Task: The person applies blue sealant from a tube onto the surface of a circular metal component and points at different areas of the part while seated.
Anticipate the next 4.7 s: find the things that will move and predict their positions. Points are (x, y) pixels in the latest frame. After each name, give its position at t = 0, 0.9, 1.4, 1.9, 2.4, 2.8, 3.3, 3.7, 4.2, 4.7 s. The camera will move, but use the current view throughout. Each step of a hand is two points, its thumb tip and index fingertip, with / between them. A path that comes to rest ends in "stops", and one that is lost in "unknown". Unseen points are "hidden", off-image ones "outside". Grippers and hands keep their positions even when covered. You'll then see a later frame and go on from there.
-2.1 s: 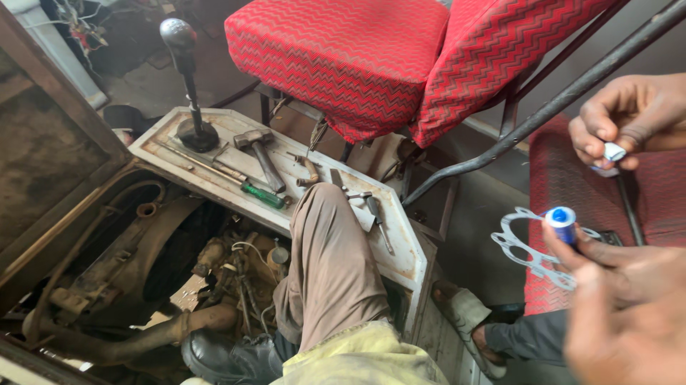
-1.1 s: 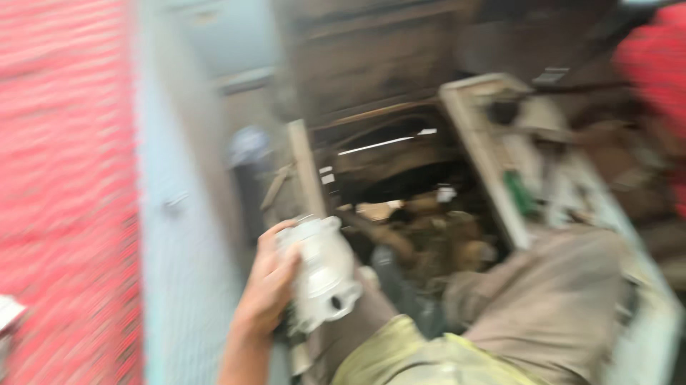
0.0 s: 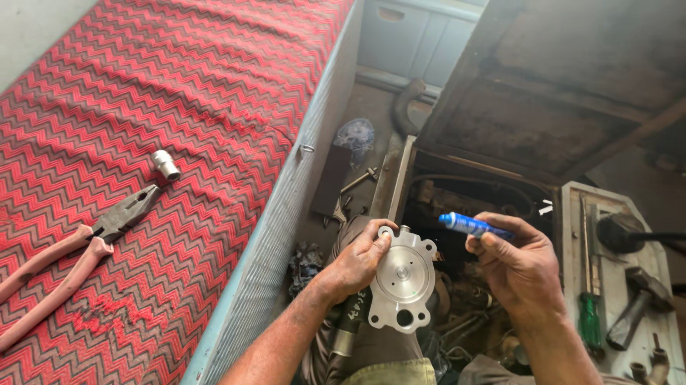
blue sealant tube: (472, 226) (412, 236) (415, 236) (453, 236) (448, 242) (443, 247) (464, 264) (450, 291) (443, 296) (428, 306)
left hand: (388, 235)/(396, 231) (375, 230)/(384, 225) (372, 228)/(379, 224) (372, 228)/(381, 223) (374, 228)/(382, 223) stops
right hand: (488, 236)/(484, 219) (434, 240)/(417, 228) (421, 248)/(409, 229) (453, 237)/(454, 222) (444, 246)/(446, 229) (441, 249)/(443, 233) (462, 271)/(457, 248) (452, 293)/(455, 274) (442, 298)/(446, 280) (440, 308)/(427, 291)

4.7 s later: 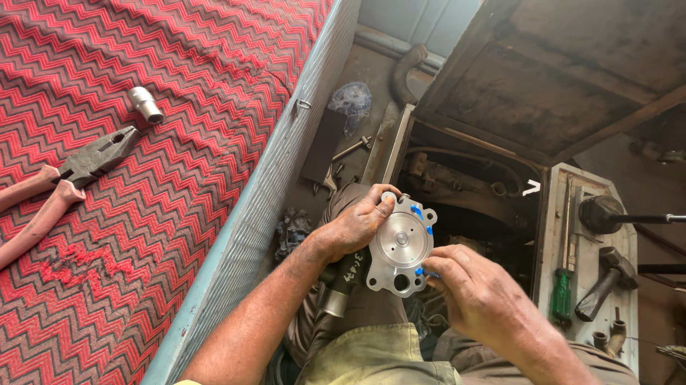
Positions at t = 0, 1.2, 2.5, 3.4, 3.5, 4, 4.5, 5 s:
blue sealant tube: (431, 272) (398, 259) (396, 202) (415, 176) (421, 172) (416, 189) (394, 202) (390, 220)
left hand: (390, 197)/(398, 194) (371, 184)/(392, 195) stops
right hand: (439, 283)/(430, 262) (398, 263)/(400, 246) (395, 207)/(395, 192) (410, 185)/(407, 169) (419, 176)/(418, 161) (415, 193)/(412, 180) (402, 204)/(397, 189) (389, 226)/(388, 211)

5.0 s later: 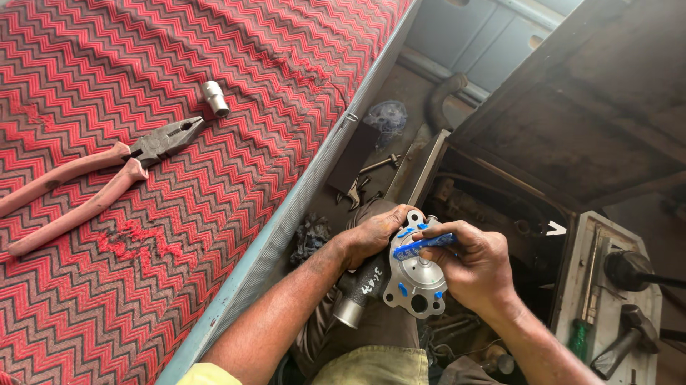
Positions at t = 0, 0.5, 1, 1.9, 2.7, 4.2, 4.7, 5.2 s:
silver metal water pump housing: (419, 268) (417, 268) (417, 251) (416, 270) (418, 269) stops
blue sealant tube: (424, 245) (419, 249) (460, 260) (527, 278) (488, 289) (494, 314) (470, 330) (474, 323)
right hand: (423, 250)/(424, 235) (418, 253)/(419, 240) (416, 292)/(399, 271) (521, 271)/(517, 254) (473, 294)/(451, 256) (482, 314)/(467, 277) (459, 334)/(436, 293) (458, 323)/(447, 281)

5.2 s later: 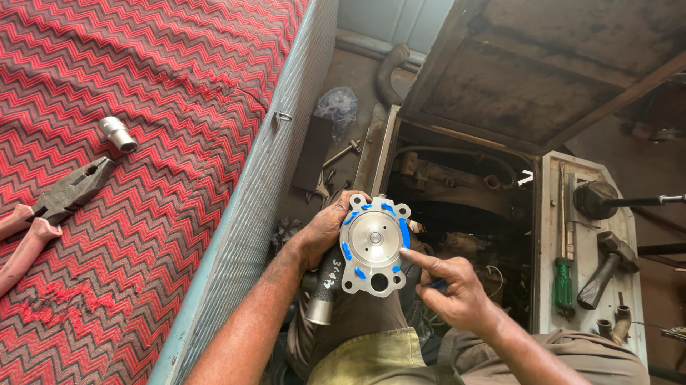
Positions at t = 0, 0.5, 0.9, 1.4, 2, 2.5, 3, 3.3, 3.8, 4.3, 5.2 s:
blue sealant tube: (437, 284) (432, 288) hidden hidden hidden hidden hidden hidden hidden (481, 251) (468, 233)
right hand: (424, 289)/(403, 252) (425, 290)/(401, 249) (427, 277)/(402, 246) (422, 290)/(397, 254) (431, 293)/(401, 267) (426, 313)/(375, 252) (412, 322)/(354, 260) (423, 332)/(361, 281) (422, 329)/(384, 255) (429, 290)/(362, 262) (420, 283)/(365, 264)

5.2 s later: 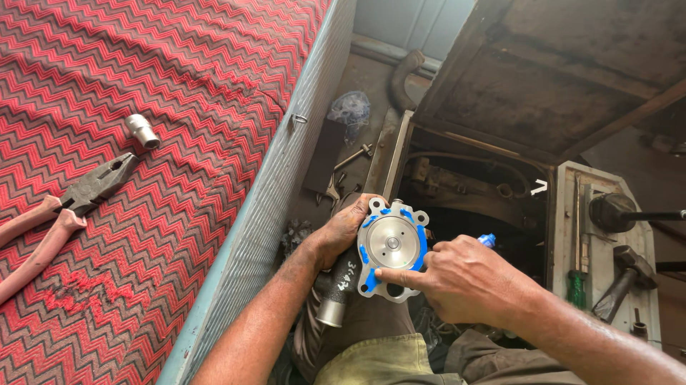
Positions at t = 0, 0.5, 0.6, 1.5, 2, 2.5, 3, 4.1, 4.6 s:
blue sealant tube: (486, 242) (509, 253) (501, 265) (505, 271) (501, 283) (459, 283) (444, 282) (490, 285) (485, 289)
right hand: (435, 291)/(380, 269) (454, 304)/(404, 271) (446, 309)/(401, 271) (445, 302)/(415, 265) (447, 314)/(417, 275) (507, 267)/(485, 221) (494, 265)/(464, 224) (436, 312)/(417, 277) (436, 316)/(416, 283)

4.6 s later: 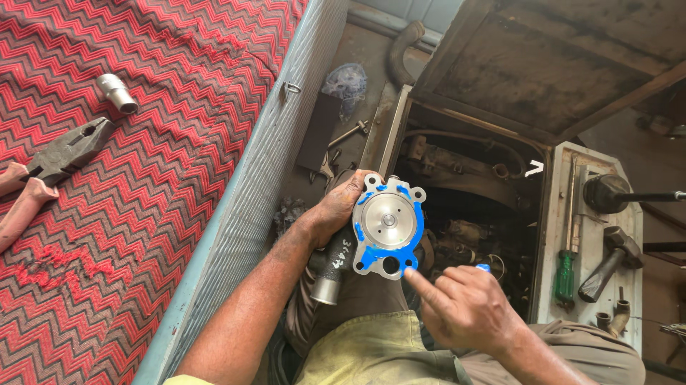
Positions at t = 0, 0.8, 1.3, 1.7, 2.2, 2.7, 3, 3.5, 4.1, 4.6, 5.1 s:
blue sealant tube: (482, 269) (498, 261) (470, 263) (439, 266) (400, 248) hidden hidden hidden hidden (491, 266) (481, 256)
right hand: (431, 296)/(412, 262) (444, 290)/(424, 261) (437, 285)/(411, 250) (474, 255)/(458, 204) (443, 211)/(413, 215) (373, 252)/(370, 249) (392, 277)/(378, 254) (413, 317)/(376, 243) (407, 319)/(382, 242) (426, 311)/(385, 262) (408, 301)/(384, 257)

